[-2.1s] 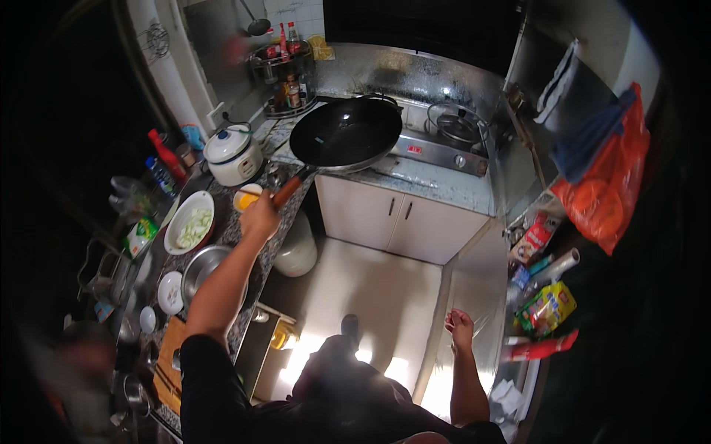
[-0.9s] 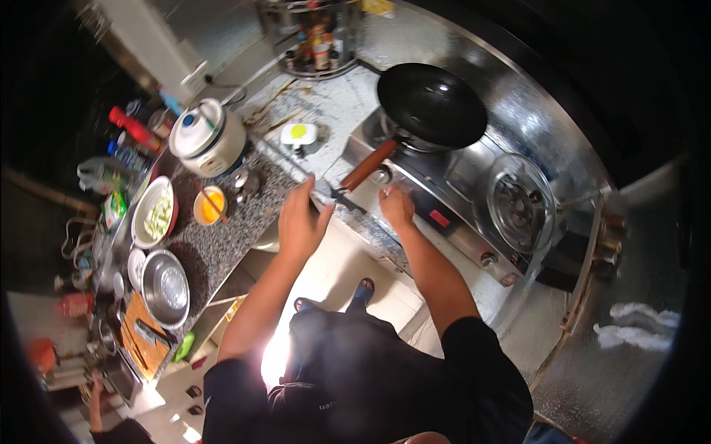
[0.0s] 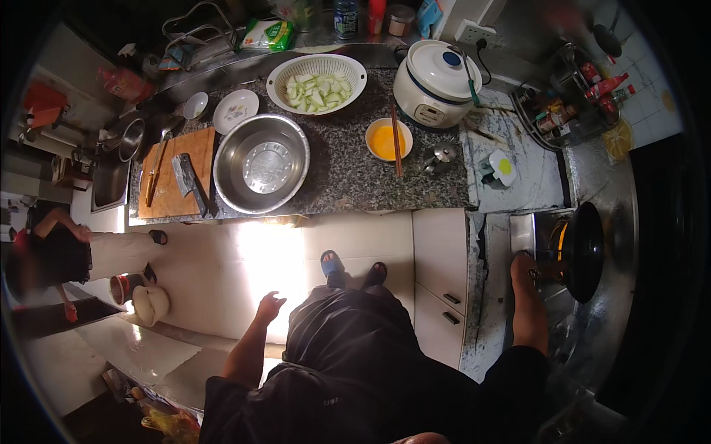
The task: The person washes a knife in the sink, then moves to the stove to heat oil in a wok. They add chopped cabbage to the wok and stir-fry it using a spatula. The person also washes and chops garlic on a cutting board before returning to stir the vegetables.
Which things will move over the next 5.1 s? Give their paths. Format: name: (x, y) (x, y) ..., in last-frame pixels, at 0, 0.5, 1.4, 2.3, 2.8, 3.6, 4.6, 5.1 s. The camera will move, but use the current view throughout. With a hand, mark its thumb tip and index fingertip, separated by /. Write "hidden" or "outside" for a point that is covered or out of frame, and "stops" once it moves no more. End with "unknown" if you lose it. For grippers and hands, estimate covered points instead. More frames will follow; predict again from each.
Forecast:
metal ladle with yellow handle: (160, 159) (160, 159) (146, 168) (85, 203) (102, 181) (103, 169) (100, 179) (106, 178)
dark steel wool scrubber: hidden hidden hidden hidden (118, 175) (134, 179) (140, 156) (121, 159)
left hand: (285, 301)/(277, 294) (295, 305)/(287, 300) (162, 195)/(157, 189) (105, 237)/(107, 244) (118, 194)/(116, 202) (115, 190)/(114, 197) (108, 212)/(108, 209) (115, 212)/(113, 200)
right hand: (519, 263)/(525, 268) (522, 266)/(526, 267) (365, 266)/(377, 262) (100, 174)/(105, 169) (110, 138)/(114, 125) (146, 190)/(149, 189) (155, 159)/(157, 157) (128, 172)/(136, 161)

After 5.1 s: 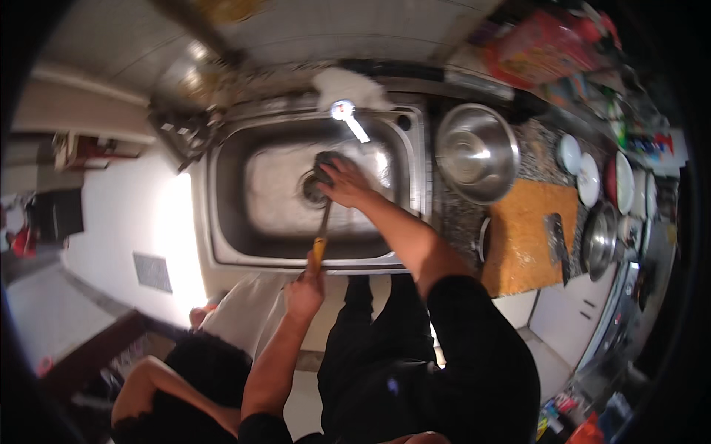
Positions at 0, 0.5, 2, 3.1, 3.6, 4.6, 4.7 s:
metal ladle with yellow handle: (324, 220) (334, 214) (385, 266) (558, 219) (601, 245) stops
dark steel wool scrubber: (325, 165) (346, 160) hidden hidden hidden hidden hidden
left hand: (321, 275)/(308, 252) (303, 276)/(298, 255) (403, 353)/(386, 334) (556, 246)/(565, 224) (609, 306)/(613, 299) (615, 417)/(612, 419) (613, 419)/(610, 421)
right hand: (321, 186)/(331, 162) (325, 167)/(337, 169) (511, 317)/(507, 311) (632, 277)/(634, 272) (593, 334)/(590, 330) (606, 426)/(615, 417) (604, 427)/(613, 419)

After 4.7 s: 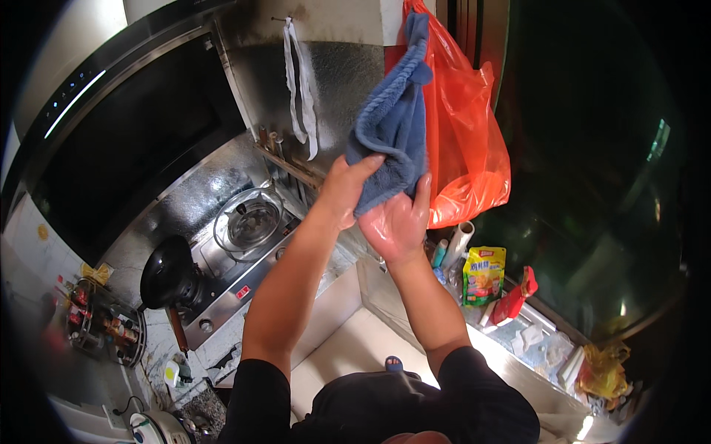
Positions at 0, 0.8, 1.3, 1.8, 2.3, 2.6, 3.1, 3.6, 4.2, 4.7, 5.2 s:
black wok with wooden handle: (167, 273) (167, 273) (167, 273) (167, 273) (164, 279) (161, 277) (119, 313) (154, 273) (167, 274) stops
left hand: (377, 161)/(384, 151) (401, 159)/(393, 148) (253, 334)/(254, 338) (219, 324)/(230, 326) (192, 326)/(198, 324) (198, 320)/(197, 323) (178, 339)/(179, 341) (208, 321)/(205, 325) (208, 307)/(209, 313) (258, 373)/(262, 377) (430, 411)/(433, 411)
right hand: (424, 181)/(375, 159) (398, 260)/(393, 210) (385, 325)/(385, 320) (368, 333)/(370, 327) (377, 328)/(380, 323) (371, 315)/(374, 313) (380, 321)/(382, 321) (389, 326)/(392, 327) (388, 319)/(391, 320) (341, 321)/(345, 323) (345, 336)/(350, 332)

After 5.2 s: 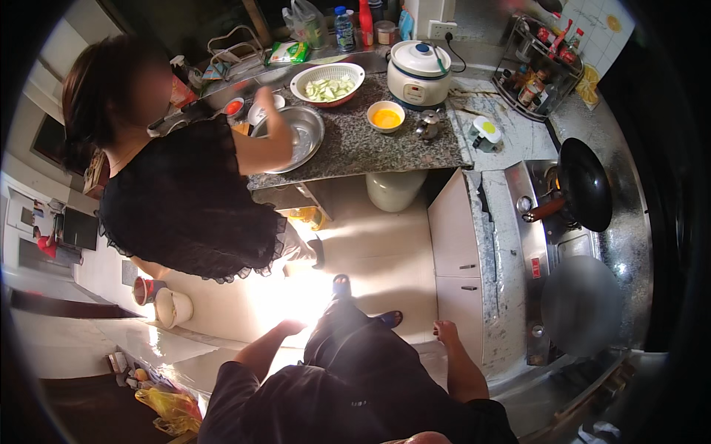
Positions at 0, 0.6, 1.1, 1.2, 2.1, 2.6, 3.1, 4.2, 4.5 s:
left hand: (311, 324)/(308, 324) (288, 299)/(288, 301) (296, 295)/(296, 295) (299, 294)/(300, 295) (302, 294)/(300, 295) (291, 290)/(288, 288) (284, 287)/(282, 288) (568, 219)/(561, 223) (581, 194)/(574, 206)
right hand: (436, 323)/(435, 329) (394, 330)/(399, 331) (397, 345)/(400, 342) (401, 342)/(404, 338) (397, 349)/(402, 350) (397, 332)/(397, 336) (399, 322)/(401, 326) (421, 343)/(417, 345) (423, 333)/(419, 334)

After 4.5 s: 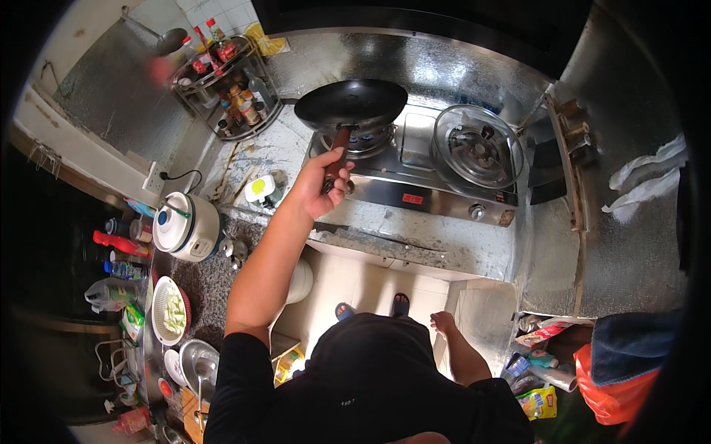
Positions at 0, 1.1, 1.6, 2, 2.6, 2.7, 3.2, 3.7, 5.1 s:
left hand: (341, 150)/(351, 164) (342, 360)/(335, 361) (355, 399)/(354, 399) (335, 402)/(335, 403) (341, 397)/(341, 397) (339, 396)/(339, 396) (358, 404)/(358, 405) (343, 402)/(344, 402) (392, 201)/(404, 208)
right hand: (430, 316)/(431, 319) (438, 301)/(441, 305) (410, 320)/(414, 320) (416, 327)/(420, 327) (383, 181)/(373, 192) (367, 165)/(360, 177) (382, 164)/(383, 169) (386, 161)/(387, 169) (435, 265)/(432, 267)

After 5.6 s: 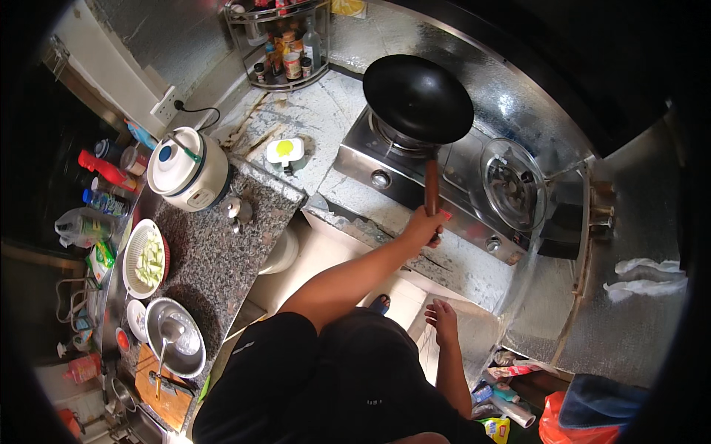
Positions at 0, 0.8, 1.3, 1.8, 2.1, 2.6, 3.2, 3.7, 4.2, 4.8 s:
small steel oil pot: (239, 211) (239, 211) (239, 211) (239, 211) (239, 211) (239, 211) (239, 211) (239, 211) (237, 210) (255, 206)
left hand: (447, 216)/(442, 216) (433, 203)/(425, 205) (418, 215)/(413, 216) (413, 219)/(405, 225) (415, 219)/(405, 225) (416, 221)/(407, 228) (430, 209)/(420, 220) (364, 259)/(363, 256) (278, 367)/(278, 369) (277, 358)/(280, 361)
right hand: (437, 302)/(433, 303) (445, 300)/(441, 301) (444, 303)/(439, 303) (444, 309)/(439, 310) (443, 310)/(439, 310) (444, 310)/(440, 310) (443, 308)/(440, 308) (389, 294)/(387, 295) (242, 230)/(252, 223) (269, 224)/(272, 224)

